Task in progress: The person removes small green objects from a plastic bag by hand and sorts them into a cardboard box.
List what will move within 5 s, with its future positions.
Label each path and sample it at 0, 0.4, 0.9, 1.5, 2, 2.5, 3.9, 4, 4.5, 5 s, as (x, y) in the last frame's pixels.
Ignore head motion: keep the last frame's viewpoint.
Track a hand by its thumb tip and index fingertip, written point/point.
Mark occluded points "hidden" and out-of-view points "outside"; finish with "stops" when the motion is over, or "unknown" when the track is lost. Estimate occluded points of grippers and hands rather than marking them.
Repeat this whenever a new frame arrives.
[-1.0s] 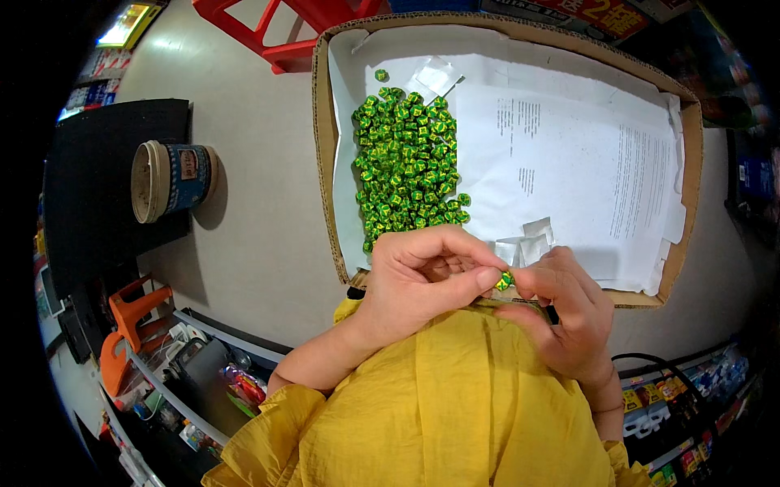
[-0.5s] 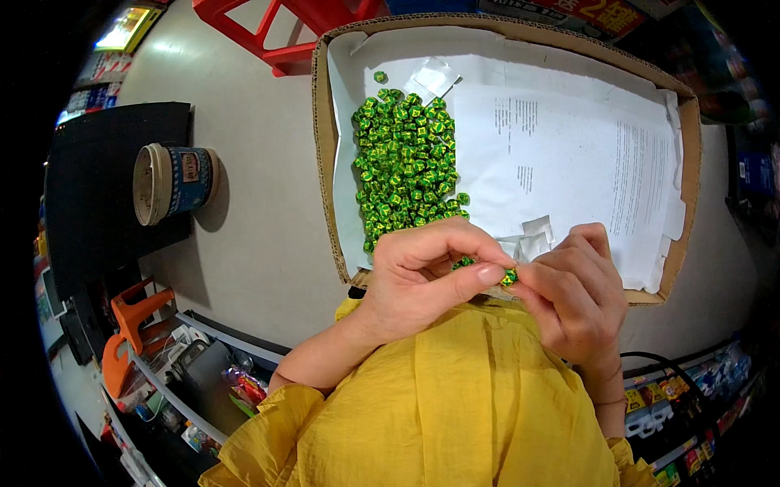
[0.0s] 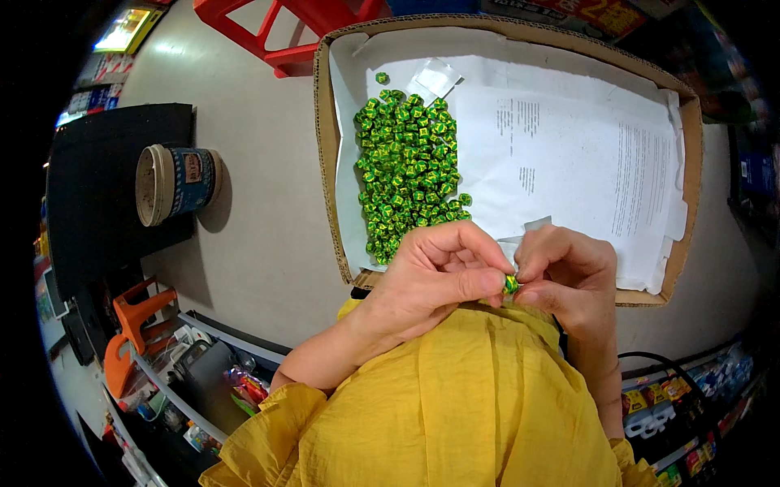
small green and yellow die: (511, 284) (504, 266) (518, 281) (517, 285) (519, 288) (505, 258) (487, 281) (482, 280) (481, 280) hidden
left hand: (495, 275)/(502, 262) (493, 271)/(487, 242) (509, 288)/(499, 240) (501, 287)/(497, 259) (505, 297)/(492, 265) (492, 257)/(498, 239) (466, 274)/(472, 271) (464, 278)/(468, 272) (467, 287)/(462, 277) (399, 161)/(398, 147)
right hand: (514, 302)/(527, 278) (504, 281)/(510, 258) (510, 290)/(528, 266) (518, 304)/(527, 271) (520, 309)/(530, 281) (520, 278)/(514, 253) (499, 288)/(496, 283) (495, 287)/(494, 284) (485, 292)/(489, 283) (730, 322)/(737, 309)

